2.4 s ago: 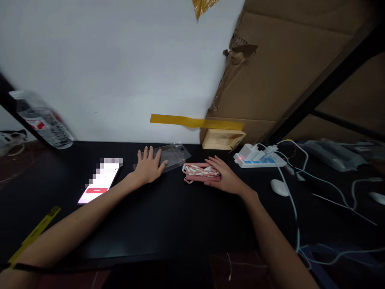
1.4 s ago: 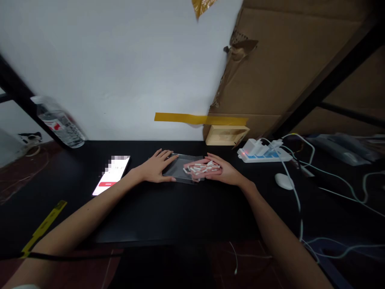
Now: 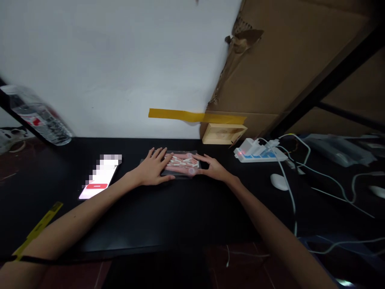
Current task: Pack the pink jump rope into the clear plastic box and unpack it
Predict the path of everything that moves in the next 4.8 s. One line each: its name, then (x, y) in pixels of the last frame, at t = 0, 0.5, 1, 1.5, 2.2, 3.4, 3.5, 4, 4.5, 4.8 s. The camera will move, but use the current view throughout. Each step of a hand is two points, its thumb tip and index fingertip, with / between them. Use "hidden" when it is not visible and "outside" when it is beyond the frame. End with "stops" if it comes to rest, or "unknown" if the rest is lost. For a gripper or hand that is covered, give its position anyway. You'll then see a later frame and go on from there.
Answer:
left hand: (175, 178)/(175, 154) (173, 177)/(173, 154) (175, 177)/(174, 154) (176, 177)/(175, 154) (174, 179)/(173, 154) (175, 178)/(175, 156) (175, 178)/(175, 156) (175, 178)/(175, 156) (176, 176)/(173, 155) (169, 164)/(168, 164)
right hand: (193, 172)/(190, 154) (186, 172)/(185, 155) (183, 170)/(183, 153) (204, 156)/(198, 152) (194, 167)/(192, 157) (192, 167)/(187, 161) (191, 167)/(187, 161) (191, 166)/(187, 159) (189, 177)/(187, 158) (196, 164)/(193, 156)

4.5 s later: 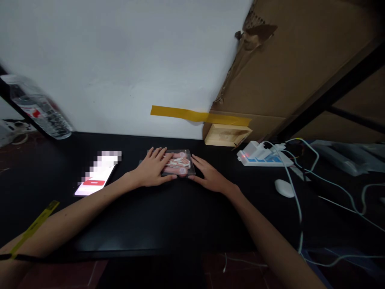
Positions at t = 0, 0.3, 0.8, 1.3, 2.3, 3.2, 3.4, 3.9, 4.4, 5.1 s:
pink jump rope: (175, 164) (177, 166) (178, 167) (181, 166) (180, 167) (182, 169) (184, 169) (183, 170) (177, 166) (176, 164)
clear plastic box: (172, 164) (179, 166) (178, 168) (182, 167) (181, 168) (183, 170) (185, 170) (183, 171) (176, 167) (173, 164)
left hand: (176, 176)/(174, 154) (170, 163)/(169, 163) (164, 165)/(169, 151) (165, 170)/(169, 155) (164, 170)/(169, 156) (167, 171)/(170, 157) (169, 172)/(171, 157) (170, 165)/(172, 156) (167, 157)/(165, 153) (176, 173)/(174, 152)
right hand: (189, 178)/(188, 158) (197, 165)/(194, 156) (193, 179)/(192, 156) (196, 179)/(194, 155) unknown

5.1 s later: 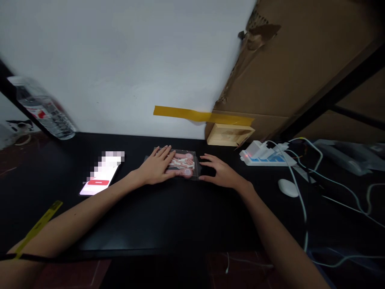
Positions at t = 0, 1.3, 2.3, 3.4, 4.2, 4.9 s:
pink jump rope: (179, 165) (180, 165) (200, 163) (219, 164) (208, 172) (182, 169)
clear plastic box: (176, 165) (176, 166) (178, 161) (180, 147) (172, 151) (184, 145)
left hand: (179, 173)/(177, 152) (180, 177)/(180, 148) (181, 173)/(180, 150) (167, 156)/(171, 144) (168, 159)/(163, 143) (171, 156)/(180, 149)
right hand: (198, 179)/(196, 164) (194, 168)/(192, 164) (205, 175)/(203, 153) (222, 174)/(217, 160) (214, 183)/(204, 164) (186, 175)/(182, 159)

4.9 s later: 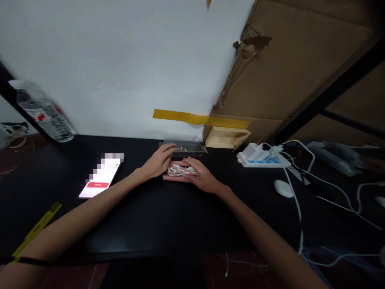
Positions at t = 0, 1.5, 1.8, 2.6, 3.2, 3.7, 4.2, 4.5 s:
pink jump rope: (181, 171) (184, 169) (184, 169) (184, 170) (184, 170) (184, 162) (180, 169) (182, 169)
left hand: (170, 158)/(179, 151) (177, 178)/(179, 161) (177, 178)/(176, 159) (178, 179)/(177, 161) (185, 180)/(182, 159) (180, 169)/(181, 161) (184, 170)/(196, 176) (184, 166)/(197, 176)
right hand: (185, 177)/(181, 161) (194, 179)/(194, 156) (192, 178)/(194, 156) (191, 180)/(192, 156) (191, 179)/(191, 157) (205, 157)/(194, 149) (185, 144)/(169, 145) (186, 148)/(173, 144)

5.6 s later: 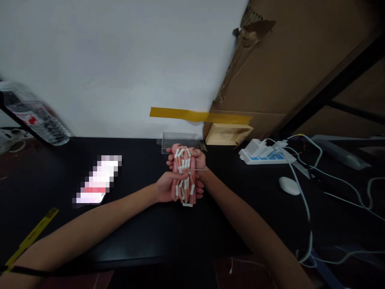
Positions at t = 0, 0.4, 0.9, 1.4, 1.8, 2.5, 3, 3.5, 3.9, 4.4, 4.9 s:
pink jump rope: (183, 174) (185, 175) (185, 173) (184, 168) (184, 166) (184, 173) (188, 171) (187, 172) (183, 170) (206, 168) (206, 168)
clear plastic box: (183, 142) (183, 142) (183, 142) (183, 142) (183, 142) (183, 142) (183, 142) (183, 142) (183, 144) (171, 149) (164, 153)
left hand: (189, 175)/(198, 178) (190, 177)/(198, 180) (190, 174)/(200, 175) (191, 173)/(194, 177) (174, 171)/(178, 161) (182, 179)/(180, 161) (185, 172)/(186, 159) (182, 171)/(182, 160) (175, 159)/(175, 146) (170, 155)/(168, 141) (165, 153)/(163, 142)
right hand: (189, 151)/(171, 149) (191, 153)/(172, 151) (191, 150)/(176, 149) (194, 145)/(179, 145) (202, 143)/(191, 139) (188, 175)/(187, 158) (189, 178)/(187, 157) (185, 183)/(184, 159) (181, 184)/(179, 162) (207, 180)/(203, 160) (207, 181)/(205, 158)

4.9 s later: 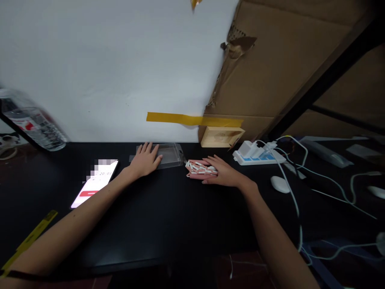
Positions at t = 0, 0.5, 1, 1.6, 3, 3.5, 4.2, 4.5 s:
pink jump rope: (202, 169) (204, 172) (204, 176) (204, 178) (200, 168) (203, 166) (203, 170) (201, 171)
clear plastic box: (161, 156) (165, 165) (164, 162) (167, 165) (167, 166) (166, 161) (166, 165) (168, 168)
left hand: (162, 156)/(159, 146) (165, 164)/(168, 152) (171, 175)/(168, 149) (171, 179)/(172, 153) (175, 181)/(171, 154) (173, 174)/(170, 149) (173, 178)/(172, 152) (173, 183)/(173, 156)
right hand: (204, 183)/(201, 160) (210, 184)/(203, 162) (211, 189)/(200, 169) (211, 190)/(201, 166) (201, 170)/(196, 160) (205, 168)/(201, 161) (204, 172)/(199, 167) (203, 172)/(199, 157)

